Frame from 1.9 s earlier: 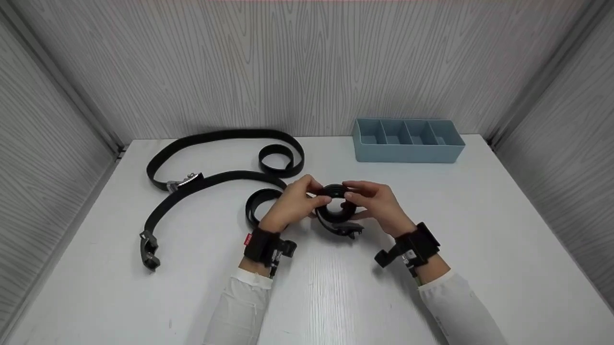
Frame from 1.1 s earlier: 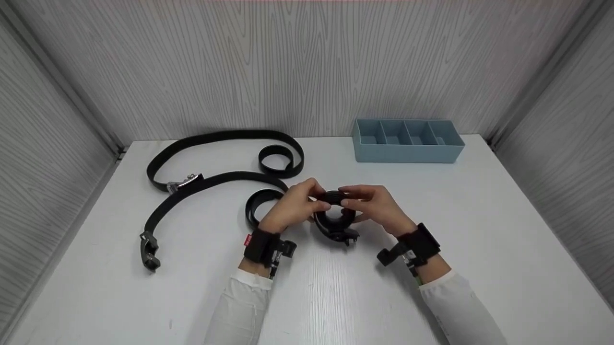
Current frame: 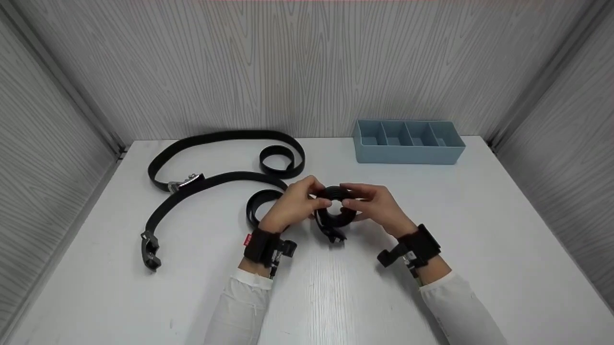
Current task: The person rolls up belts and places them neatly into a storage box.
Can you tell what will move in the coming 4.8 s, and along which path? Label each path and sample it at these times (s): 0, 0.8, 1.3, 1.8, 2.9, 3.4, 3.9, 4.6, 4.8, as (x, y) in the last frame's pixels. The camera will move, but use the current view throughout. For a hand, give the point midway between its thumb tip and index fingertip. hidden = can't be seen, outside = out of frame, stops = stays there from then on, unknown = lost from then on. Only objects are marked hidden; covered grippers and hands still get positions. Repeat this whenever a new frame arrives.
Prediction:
black belt with dark buckle: (335, 209) (335, 192) (332, 181) (330, 181) (337, 203) (336, 204) (337, 212) (337, 205) (337, 206)
left hand: (325, 193) (322, 181) (317, 172) (314, 171) (324, 187) stops

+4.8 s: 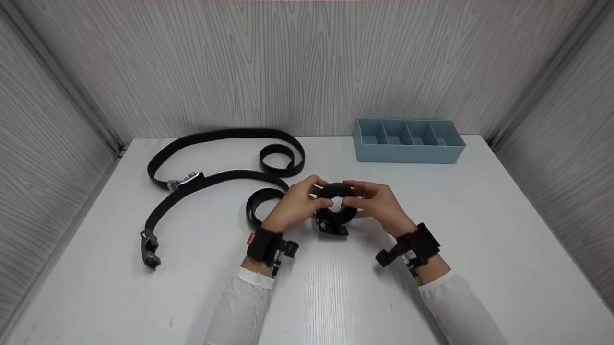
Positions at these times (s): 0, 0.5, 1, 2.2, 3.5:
black belt with dark buckle: (337, 205) (340, 189) (345, 180) (340, 186) (391, 146)
left hand: (327, 189) (324, 181) (330, 179) (327, 183) (313, 170)
right hand: (340, 186) (349, 175) (357, 168) (352, 172) (398, 134)

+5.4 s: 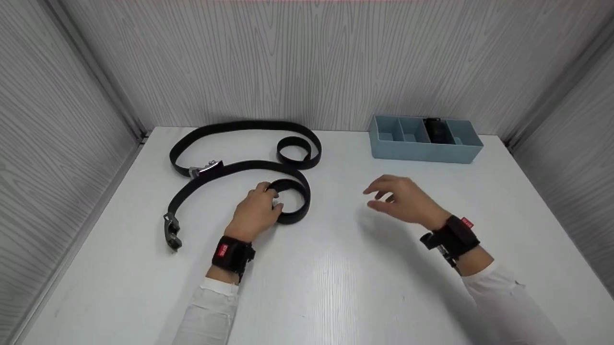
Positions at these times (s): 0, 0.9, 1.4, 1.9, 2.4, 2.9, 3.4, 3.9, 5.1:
black belt with gunmetal buckle: (251, 165) (280, 178) (281, 178) (272, 175) (273, 174) (278, 171) stops
left hand: (277, 197) (325, 204) (320, 207) (309, 178) (313, 169) (333, 188) (335, 189) (331, 187) (328, 183)
right hand: (363, 194) (348, 195) (346, 195) (341, 192) (344, 198) (352, 184) (347, 171) (338, 179) (341, 181)

